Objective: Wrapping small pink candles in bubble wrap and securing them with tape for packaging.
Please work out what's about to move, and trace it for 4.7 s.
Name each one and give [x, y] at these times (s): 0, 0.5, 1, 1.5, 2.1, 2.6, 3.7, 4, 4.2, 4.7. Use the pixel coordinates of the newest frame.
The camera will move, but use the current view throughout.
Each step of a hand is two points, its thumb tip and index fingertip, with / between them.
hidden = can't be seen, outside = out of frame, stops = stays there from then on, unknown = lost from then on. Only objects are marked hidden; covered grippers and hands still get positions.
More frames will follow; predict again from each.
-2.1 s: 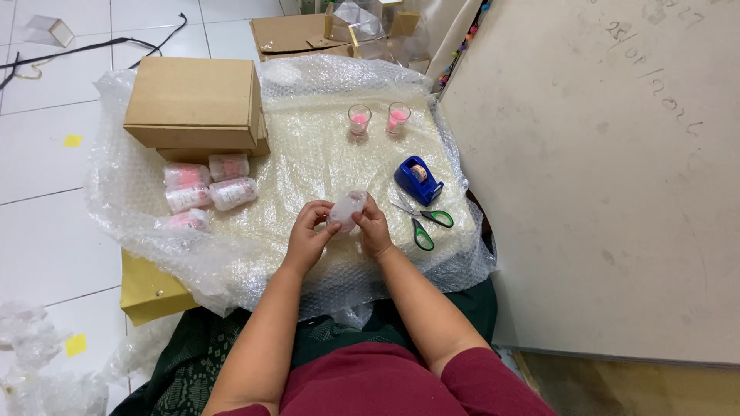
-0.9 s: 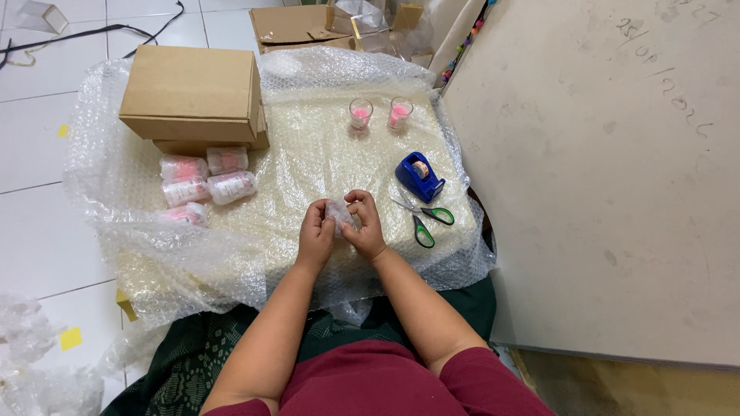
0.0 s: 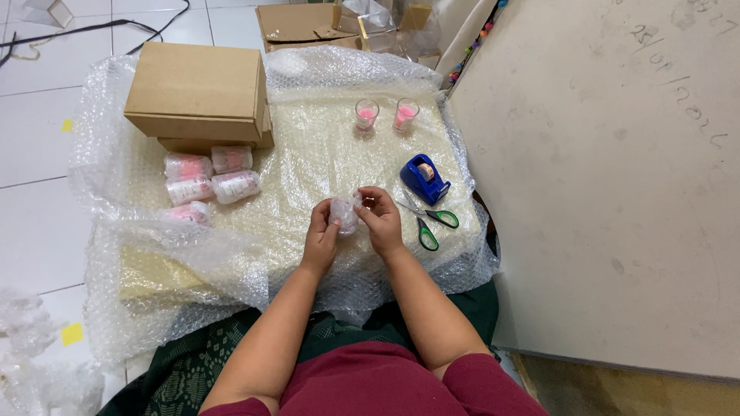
pink candle in bubble wrap: [343, 215] [348, 214] [342, 215] [339, 217] [357, 221] [365, 226] [349, 226] [338, 222] [339, 223] [346, 218]
green and black scissors: [421, 215] [421, 215] [421, 215] [421, 215] [421, 215] [421, 215] [421, 215] [422, 215] [423, 215] [436, 226]
left hand: [338, 222]/[335, 202] [345, 226]/[343, 204] [345, 225]/[347, 208] [339, 220]/[340, 210] [367, 236]/[352, 206] [376, 255]/[357, 202] [355, 220]/[351, 217] [335, 206]/[339, 207] [340, 209]/[338, 201] [368, 233]/[349, 210]
right hand: [350, 208]/[359, 191] [353, 212]/[362, 195] [349, 220]/[353, 212] [347, 218]/[350, 218] [387, 187]/[408, 179] [375, 188]/[385, 179] [380, 204]/[390, 180] [421, 238]/[440, 219] [427, 239]/[441, 220] [432, 256]/[438, 230]

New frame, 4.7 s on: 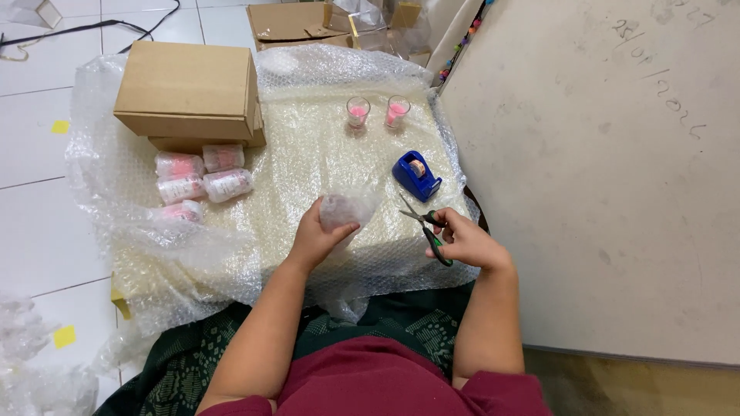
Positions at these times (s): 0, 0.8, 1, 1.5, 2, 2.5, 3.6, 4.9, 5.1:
pink candle in bubble wrap: [340, 216] [341, 229] [341, 230] [337, 232] [342, 234] [339, 232] [343, 234] [346, 222] [344, 222]
green and black scissors: [423, 221] [393, 228] [393, 227] [389, 229] [380, 229] [378, 219] [375, 209] [388, 196] [388, 196]
thin bubble wrap strip: hidden hidden hidden hidden hidden hidden hidden [310, 223] [305, 284]
left hand: [361, 232]/[343, 208] [359, 224]/[349, 226] [359, 223]/[348, 226] [355, 224]/[347, 223] [359, 231]/[353, 227] [346, 225]/[341, 209] [342, 216]/[343, 213] [318, 228]/[314, 236] [305, 300]/[309, 280]
right hand: [425, 253]/[432, 228] [411, 248]/[420, 233] [410, 250]/[421, 235] [407, 260]/[421, 235] [395, 260]/[405, 232] [394, 243]/[406, 224] [382, 235]/[395, 220] [347, 234]/[355, 204] [348, 233]/[355, 204]

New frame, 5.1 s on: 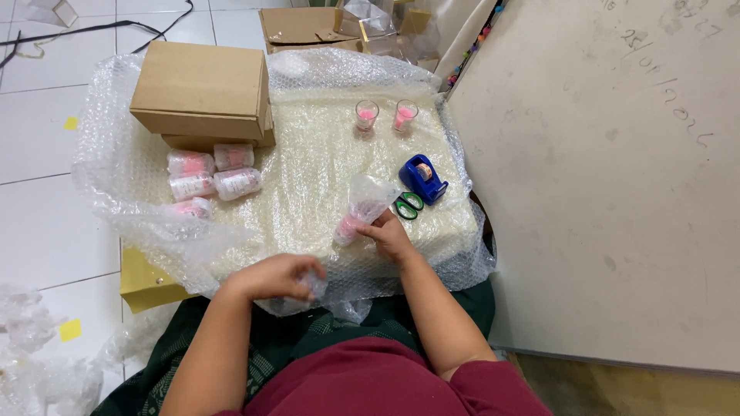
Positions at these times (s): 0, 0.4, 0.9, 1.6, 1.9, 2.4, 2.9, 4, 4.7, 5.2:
pink candle in bubble wrap: [351, 223] [352, 223] [348, 211] [343, 212] [343, 211] [335, 216] [338, 221] [336, 227] [335, 219] [331, 219]
thin bubble wrap strip: [313, 283] [314, 318] stops
left hand: [312, 299]/[317, 280] [335, 255]/[336, 247] [349, 220]/[339, 204] [340, 219]/[329, 217] [343, 219]/[338, 216] [340, 220]/[335, 219] [340, 224]/[333, 228] [335, 225]/[325, 221] [339, 219]/[338, 218] [329, 222]/[332, 217]
right hand: [355, 234]/[363, 206] [355, 241]/[365, 204] [339, 239]/[351, 210] [342, 216]/[353, 211] [340, 217]/[348, 211] [340, 223]/[339, 220] [337, 225]/[343, 218] [336, 225]/[350, 212] [339, 219]/[336, 216] [333, 225]/[334, 219]

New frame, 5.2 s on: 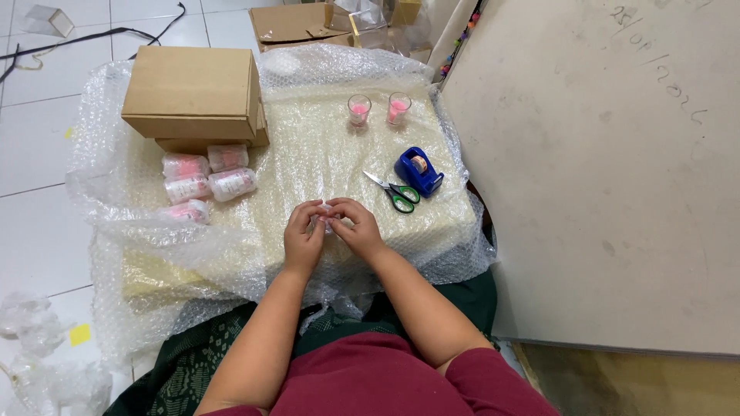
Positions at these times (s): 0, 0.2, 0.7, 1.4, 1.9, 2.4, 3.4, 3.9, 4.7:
pink candle in bubble wrap: [325, 216] [325, 214] [325, 216] [319, 213] [317, 212] [314, 208] [295, 209] [286, 210] [286, 210]
blue tape dispenser: [417, 171] [417, 171] [417, 171] [417, 171] [415, 171] [415, 167] [338, 198] stops
left hand: [323, 219]/[325, 214] [324, 219]/[325, 211] [326, 220]/[328, 213] [322, 217]/[317, 206] [337, 226]/[316, 201] [332, 222]/[309, 201] [321, 216]/[297, 176] [343, 209]/[324, 175] [341, 209]/[323, 177]
right hand: [328, 221]/[328, 216] [330, 219]/[328, 216] [328, 223]/[329, 215] [362, 197]/[354, 191] [428, 167]/[435, 174] [425, 179]/[439, 162] [347, 208]/[356, 193] [352, 192]/[358, 196] [401, 200]/[404, 205]

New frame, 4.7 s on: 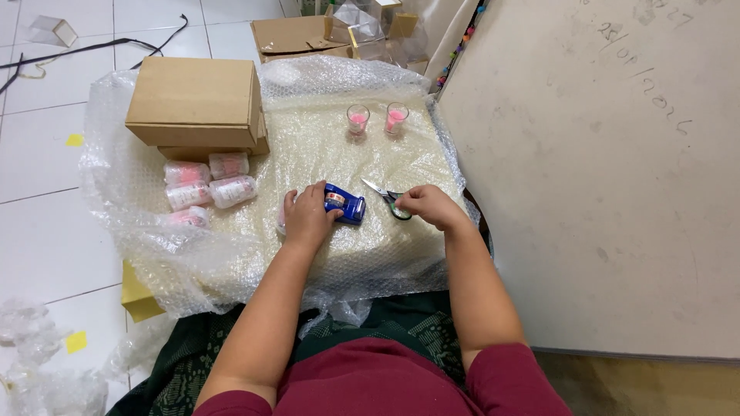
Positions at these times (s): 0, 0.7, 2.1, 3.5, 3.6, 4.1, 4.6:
pink candle in bubble wrap: [282, 216] [282, 216] [294, 206] [310, 241] stops
piece of clear tape: [380, 206] [386, 214] [385, 220] [310, 236] [309, 236] [306, 236] [301, 235]
left hand: [341, 215]/[322, 183] [369, 214]/[369, 205] [308, 215]/[273, 183] [307, 246]/[300, 243] [305, 249]/[302, 243] [296, 225]/[302, 231] [298, 237]/[289, 225]
right hand: [399, 206]/[402, 211] [401, 215]/[401, 217] [404, 213]/[403, 218] [325, 229]/[325, 233] [325, 230]/[325, 236] [327, 235]/[327, 241] [327, 238]/[328, 244]

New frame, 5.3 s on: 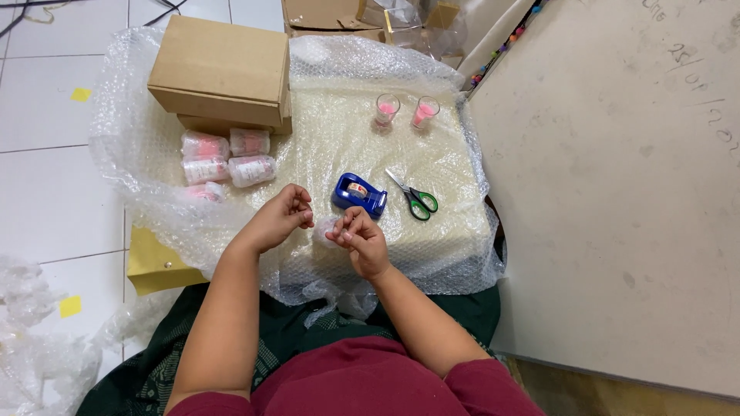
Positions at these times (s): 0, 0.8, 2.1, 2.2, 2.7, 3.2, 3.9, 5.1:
pink candle in bubble wrap: [326, 231] [326, 231] [327, 232] [327, 233] [317, 226] [310, 223] [312, 214] [287, 206]
left hand: [309, 215]/[308, 201] [327, 242]/[336, 208] [328, 238]/[330, 226] [324, 237]/[329, 225] [326, 226]/[316, 219] [311, 221]/[306, 208] [331, 233]/[302, 199] [349, 203]/[340, 174]
right hand: [344, 232]/[351, 239] [348, 228]/[354, 236] [343, 241]/[346, 244] [341, 239]/[344, 243] [332, 234]/[334, 237] [325, 234]/[330, 235] [339, 238]/[340, 227] [380, 196]/[387, 202]

